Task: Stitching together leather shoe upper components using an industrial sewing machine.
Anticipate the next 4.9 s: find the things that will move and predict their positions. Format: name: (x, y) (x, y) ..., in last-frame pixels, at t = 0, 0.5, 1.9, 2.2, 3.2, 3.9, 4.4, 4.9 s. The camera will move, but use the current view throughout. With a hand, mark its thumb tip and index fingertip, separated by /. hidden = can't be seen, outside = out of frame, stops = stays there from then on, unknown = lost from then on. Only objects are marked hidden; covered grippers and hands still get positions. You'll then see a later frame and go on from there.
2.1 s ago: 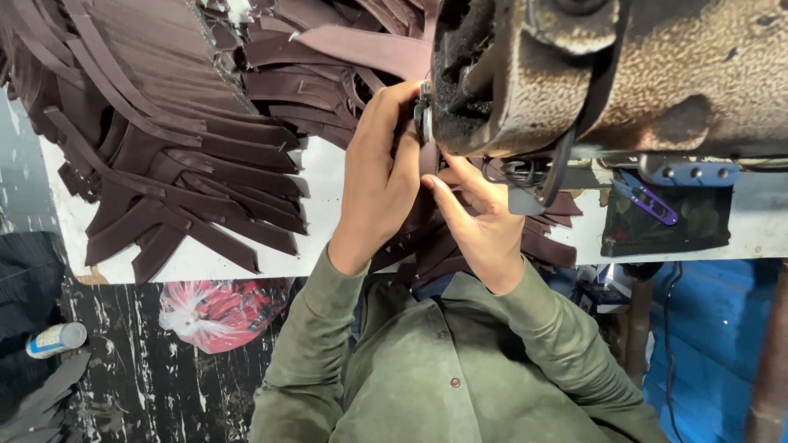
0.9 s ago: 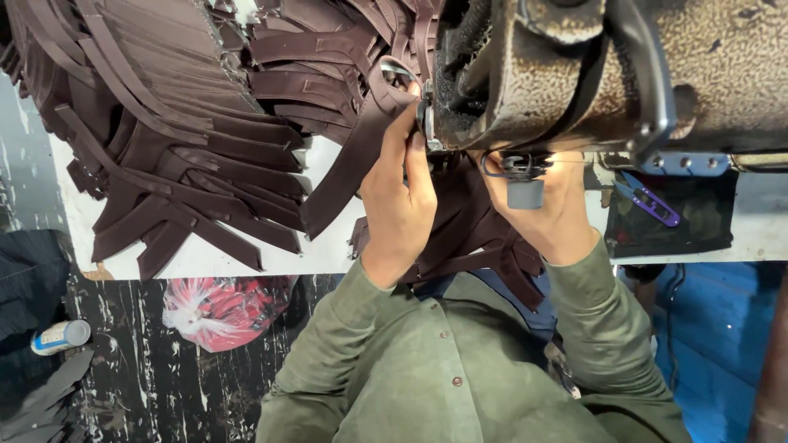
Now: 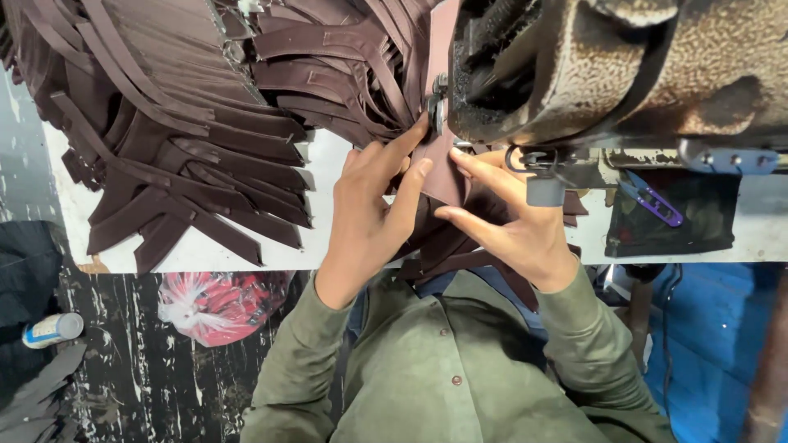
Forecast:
brown leather shoe upper piece: (437, 154) (433, 110) hidden hidden hidden hidden hidden hidden
brown leather shoe upper piece: hidden hidden hidden hidden hidden hidden (444, 259) (439, 220)
small stack of brown leather pieces: (458, 240) (458, 240) (485, 238) (479, 235) (460, 222) (456, 231) (466, 228) (466, 228)
left hand: (422, 166)/(422, 121) (421, 158)/(422, 127) (454, 206)/(449, 181) (479, 273)/(447, 225) (440, 249)/(426, 180) (439, 249)/(429, 182) (439, 218)/(439, 173) (427, 161)/(419, 118)
right hand: (445, 211)/(459, 149) (462, 184)/(478, 151) (489, 209)/(499, 160) (490, 285)/(524, 232) (456, 233)/(492, 166) (470, 242)/(492, 196) (439, 279)/(448, 245) (451, 239)/(453, 207)

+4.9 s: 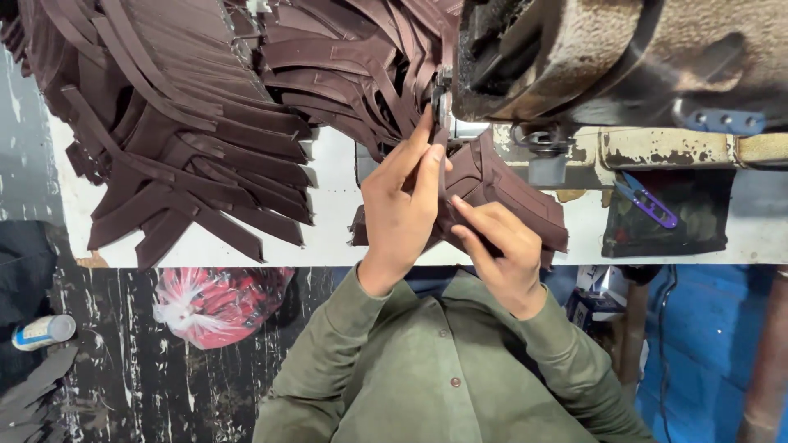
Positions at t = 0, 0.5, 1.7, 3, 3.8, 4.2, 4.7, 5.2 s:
brown leather shoe upper piece: (446, 209) (450, 185) (450, 143) (451, 103) (441, 103) (400, 85) (401, 97) (407, 72)
left hand: (435, 150)/(429, 109) (443, 166)/(422, 112) (436, 134)/(432, 103) (435, 101)/(444, 72) (424, 114)/(439, 78) (416, 128)/(423, 99) (420, 134)/(422, 105) (419, 129)/(419, 83)
right hand: (457, 230)/(459, 197) (466, 187)/(490, 126) (469, 166)/(472, 134) (454, 164)/(462, 131) (464, 166)/(468, 136) (487, 144)/(485, 122) (491, 154)/(482, 147) (492, 145)/(482, 134)

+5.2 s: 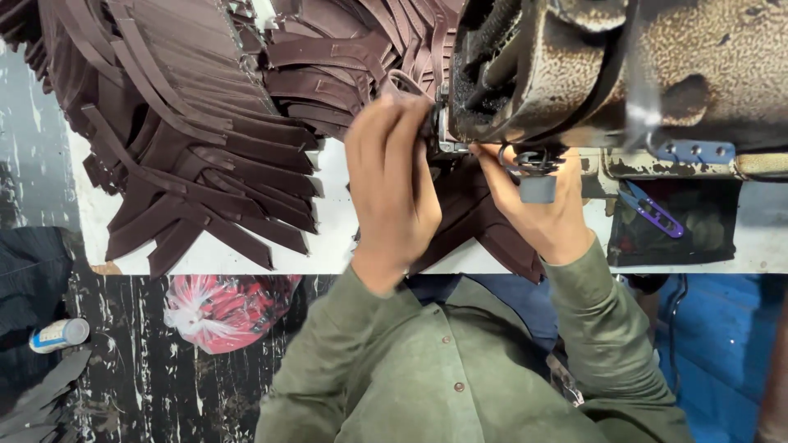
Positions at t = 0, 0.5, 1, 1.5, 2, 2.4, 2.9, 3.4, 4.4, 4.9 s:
brown leather shoe upper piece: (406, 89) (432, 102) (439, 165) (429, 103) (410, 69) (410, 47) hidden hidden hidden hidden
brown leather shoe upper piece: hidden hidden hidden hidden hidden hidden hidden hidden (480, 263) (443, 210)
small stack of brown leather pieces: (468, 212) (468, 212) (468, 212) (468, 212) (468, 212) (468, 212) (464, 215) (459, 228) (471, 198) (471, 198)
left hand: (417, 143)/(417, 100) (420, 123)/(428, 89) (421, 167)/(423, 134) (427, 166)/(426, 131) (440, 191)/(428, 149) (453, 212)/(445, 176) (450, 247)/(411, 194) (441, 249)/(414, 201) (456, 262)/(461, 240) (431, 161)/(420, 114)
right hand: (491, 157)/(481, 146) (477, 158)/(479, 149) (447, 201)/(461, 152) (476, 170)/(476, 160) (463, 189)/(448, 152) (464, 198)/(450, 159) (480, 246)/(516, 180) (488, 247)/(504, 200) (487, 269)/(504, 243) (454, 236)/(455, 208)

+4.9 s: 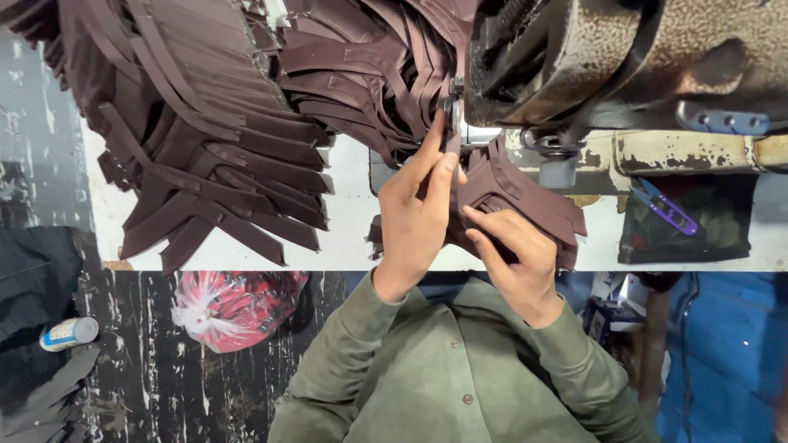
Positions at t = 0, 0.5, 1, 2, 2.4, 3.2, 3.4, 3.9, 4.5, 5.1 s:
brown leather shoe upper piece: (458, 209) (462, 188) (456, 149) (466, 111) (465, 89) (416, 97) (419, 97) (454, 80) (461, 151) (450, 90)
left hand: (448, 161)/(438, 116) (453, 179)/(449, 142) (447, 143)/(439, 116) (454, 115)/(456, 85) (454, 92)/(463, 47) (444, 136)/(445, 107) (454, 142)/(449, 98) (441, 109)/(450, 63) (443, 157)/(441, 117) (443, 149)/(442, 119)
right hand: (468, 236)/(470, 208) (479, 210)/(478, 176) (481, 172)/(482, 140) (467, 176)/(477, 139) (472, 168)/(471, 163) (497, 145)/(506, 129) (507, 142)/(492, 120) (496, 166)/(521, 144) (462, 195)/(496, 140) (503, 168)/(534, 154)

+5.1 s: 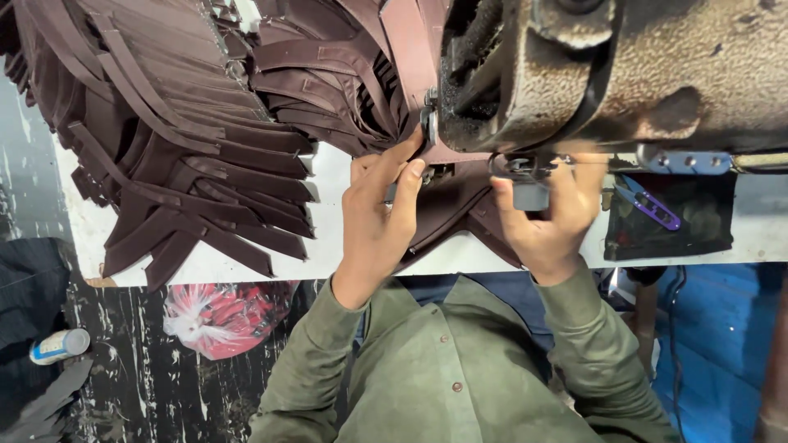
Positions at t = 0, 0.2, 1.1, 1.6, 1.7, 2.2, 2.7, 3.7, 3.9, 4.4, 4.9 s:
brown leather shoe upper piece: (425, 105) (411, 79) hidden hidden hidden hidden hidden hidden hidden hidden hidden
brown leather shoe upper piece: hidden hidden (473, 229) (445, 223) (444, 218) (445, 190) (435, 161) (438, 125) (437, 126) (433, 121) (386, 121)
left hand: (420, 168)/(419, 136) (427, 169)/(419, 137) (469, 216)/(458, 184) (429, 165)/(423, 120) (428, 158)/(423, 115) (430, 183)/(423, 151) (420, 140)/(415, 119) (424, 127)/(425, 91) (421, 130)/(424, 89) (415, 131)/(429, 95) (427, 153)/(414, 123)
right hand: (484, 183)/(515, 167) (508, 187)/(526, 173) (476, 247)/(496, 215) (459, 243)/(459, 218) (459, 238)/(460, 214) (462, 214)/(460, 182) (454, 180)/(460, 148) (443, 177)/(444, 165) (443, 176)/(440, 168) (443, 172)/(442, 170) (487, 169)/(473, 147)

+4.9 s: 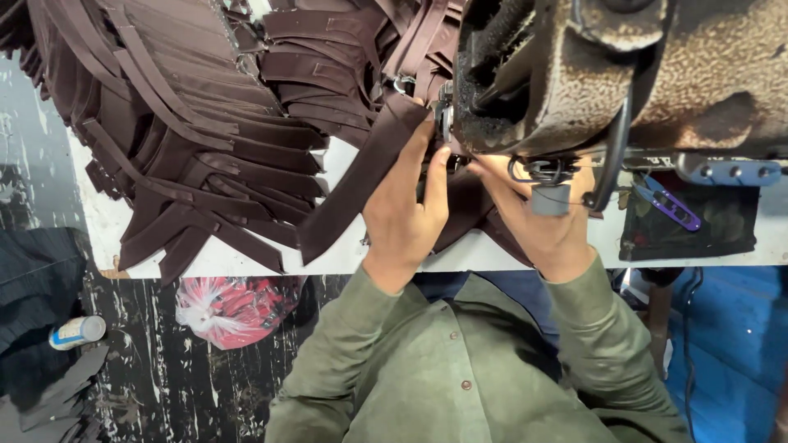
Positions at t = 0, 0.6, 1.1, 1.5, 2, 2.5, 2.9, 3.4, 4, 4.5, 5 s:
brown leather shoe upper piece: (400, 117) (400, 118) (437, 100) (442, 166) (458, 178) (447, 176) (449, 161) (439, 121) (438, 100) (425, 64) (429, 38)
left hand: (442, 151)/(429, 120) (479, 207)/(439, 159) (428, 119)/(439, 89) (425, 181)/(409, 127) (435, 153)/(436, 119) (435, 162)/(434, 124) (431, 164)/(426, 126) (435, 172)/(430, 132) (440, 174)/(434, 130) (434, 183)/(438, 149) (475, 202)/(468, 176)
right hand: (503, 168)/(489, 145) (518, 165)/(497, 138) (495, 168)/(488, 152) (458, 208)/(467, 158) (454, 209)/(484, 171) (445, 221)/(464, 172) (460, 199)/(472, 153) (496, 165)/(488, 170) (485, 175)/(497, 170) (461, 193)/(459, 143) (478, 198)/(468, 153)

